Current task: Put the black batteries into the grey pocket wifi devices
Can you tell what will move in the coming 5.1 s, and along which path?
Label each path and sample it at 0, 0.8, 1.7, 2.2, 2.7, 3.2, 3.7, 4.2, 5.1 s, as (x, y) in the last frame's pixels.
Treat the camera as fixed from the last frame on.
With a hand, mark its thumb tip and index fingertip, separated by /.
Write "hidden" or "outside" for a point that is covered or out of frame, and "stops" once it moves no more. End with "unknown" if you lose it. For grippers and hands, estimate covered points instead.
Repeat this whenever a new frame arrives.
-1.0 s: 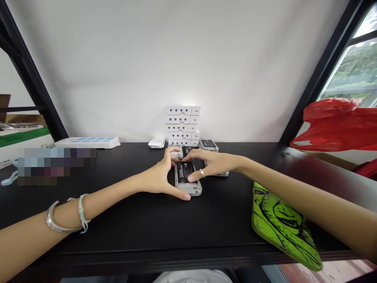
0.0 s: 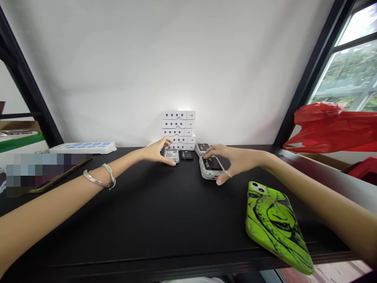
grey pocket wifi device: (211, 166) (212, 165) (212, 165) (212, 165) (212, 165) (212, 165) (212, 166) (203, 172) (185, 186)
grey pocket wifi device: (171, 156) (179, 188) (183, 186) (185, 186) (204, 144) stops
black battery: (212, 164) (212, 163) (212, 163) (212, 163) (212, 163) (212, 163) (212, 163) (204, 169) (184, 183)
black battery: (186, 156) (187, 154) (181, 180) (184, 181) (204, 142) stops
left hand: (175, 164)/(173, 144) (178, 212)/(183, 162) (184, 204)/(175, 153) (184, 182)/(172, 151) (179, 164)/(171, 154) (180, 182)/(181, 177) (212, 161)/(200, 171) unknown
right hand: (220, 182)/(204, 159) (187, 163)/(184, 151) (182, 193)/(175, 171) (193, 208)/(173, 170) (206, 153)/(202, 141) (224, 159)/(231, 157) (221, 157)/(227, 155) (224, 158)/(227, 156) (193, 201)/(181, 175)

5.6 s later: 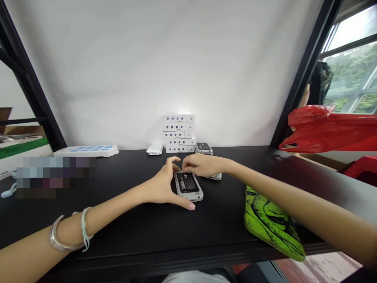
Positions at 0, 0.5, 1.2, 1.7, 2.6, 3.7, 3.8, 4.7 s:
grey pocket wifi device: (188, 186) (188, 185) (185, 184) (186, 184) (176, 158) stops
grey pocket wifi device: (214, 176) (214, 176) (214, 176) (214, 176) (212, 169) (190, 183) stops
black battery: (187, 182) (187, 178) (186, 153) (185, 157) (189, 156) stops
black battery: hidden hidden (210, 167) (210, 167) (212, 166) (189, 179) (190, 179) (189, 171)
left hand: (192, 207)/(182, 161) (192, 203)/(180, 161) (190, 202)/(176, 159) (190, 202)/(177, 161) (178, 164)/(172, 146) (192, 207)/(188, 162) (192, 206)/(188, 161) (190, 200)/(180, 161)
right hand: (188, 172)/(186, 175) (178, 168)/(186, 169) (187, 151)/(183, 151) (185, 164)/(186, 156) (216, 177)/(222, 166) (195, 202)/(186, 173) (194, 201)/(184, 173) (191, 176)/(186, 156)

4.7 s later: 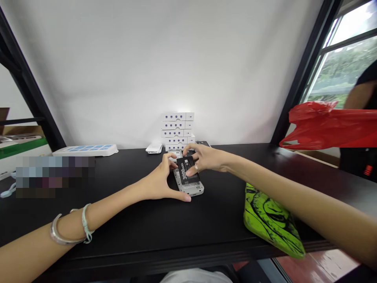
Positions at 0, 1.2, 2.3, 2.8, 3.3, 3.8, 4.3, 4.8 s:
grey pocket wifi device: (190, 182) (185, 180) (183, 177) (177, 158) (175, 154) stops
grey pocket wifi device: (203, 144) hidden hidden hidden (203, 145) (192, 174) (187, 179) (188, 179)
black battery: (187, 170) (190, 150) (187, 153) (188, 152) (188, 152) (188, 152) (188, 152) hidden
black battery: hidden hidden hidden hidden (202, 144) (191, 171) (186, 176) (186, 169)
left hand: (188, 199)/(178, 159) (186, 198)/(177, 159) (188, 193)/(184, 160) (184, 169)/(176, 142) (180, 160)/(175, 142) (187, 190)/(179, 155) (189, 198)/(180, 158) (188, 196)/(177, 160)
right hand: (189, 174)/(185, 155) (191, 159)/(187, 149) (189, 159)/(195, 156) (189, 156)/(191, 152) (203, 154)/(199, 136) (201, 188)/(189, 162) (196, 196)/(184, 169) (190, 174)/(186, 154)

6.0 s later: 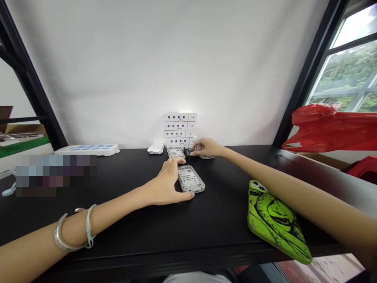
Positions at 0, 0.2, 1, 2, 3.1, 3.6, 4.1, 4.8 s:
grey pocket wifi device: (190, 179) (194, 180) (177, 151) (176, 149) (176, 149) (176, 149) hidden hidden
grey pocket wifi device: (207, 150) (207, 150) (208, 149) (194, 178) (193, 179) (195, 178) (181, 149) (179, 148)
grey pocket wifi device: (207, 155) (207, 155) (207, 155) (207, 155) (207, 155) (207, 155) (206, 152) (203, 162)
black battery: (206, 148) (206, 148) (207, 147) (194, 175) (193, 151) stops
black battery: hidden hidden hidden (205, 150) hidden hidden (205, 151) (201, 160)
left hand: (196, 196)/(187, 163) (204, 198)/(190, 165) (183, 158)/(175, 141) (198, 195)/(188, 160) (195, 196)/(183, 158) (201, 200)/(190, 161) (186, 159)/(176, 136) (188, 176)/(187, 150)
right hand: (191, 155)/(192, 151) (202, 154)/(199, 140) (207, 156)/(206, 139) (201, 199)/(188, 170) (196, 152)/(195, 148) (193, 156)/(191, 150) (205, 160)/(204, 144) (205, 177)/(200, 154)

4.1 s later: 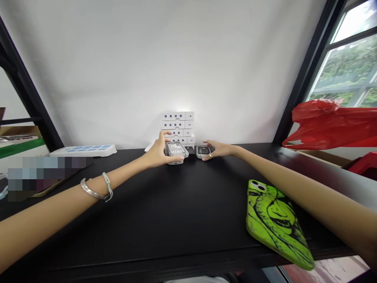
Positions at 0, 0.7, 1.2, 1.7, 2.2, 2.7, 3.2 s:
grey pocket wifi device: (203, 152) (197, 163) (186, 183) stops
black battery: (203, 150) (197, 160) (187, 179) (186, 178) (187, 178) (187, 179) (188, 164)
left hand: (183, 159)/(173, 136) (185, 177)/(184, 150) (186, 199)/(183, 158) (185, 198)/(179, 159) (187, 199)/(181, 161) (186, 198)/(180, 162) (185, 197)/(175, 165)
right hand: (203, 159)/(202, 142) (202, 177)/(197, 153) (193, 204)/(185, 171) (194, 203)/(184, 171) (195, 202)/(184, 170) (196, 201)/(184, 171) (192, 167)/(187, 150)

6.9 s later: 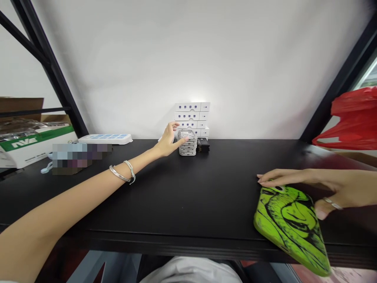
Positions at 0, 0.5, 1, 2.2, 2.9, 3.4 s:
grey pocket wifi device: (187, 134) (186, 135) (188, 135) (201, 184) (201, 183) (227, 152)
black battery: (203, 141) (203, 141) (203, 141) (207, 159) (201, 180) (228, 149)
left hand: (188, 138)/(179, 126) (192, 144)/(185, 123) (194, 150)/(187, 121) (203, 208)/(194, 148) (204, 206)/(195, 147) (206, 194)/(199, 150)

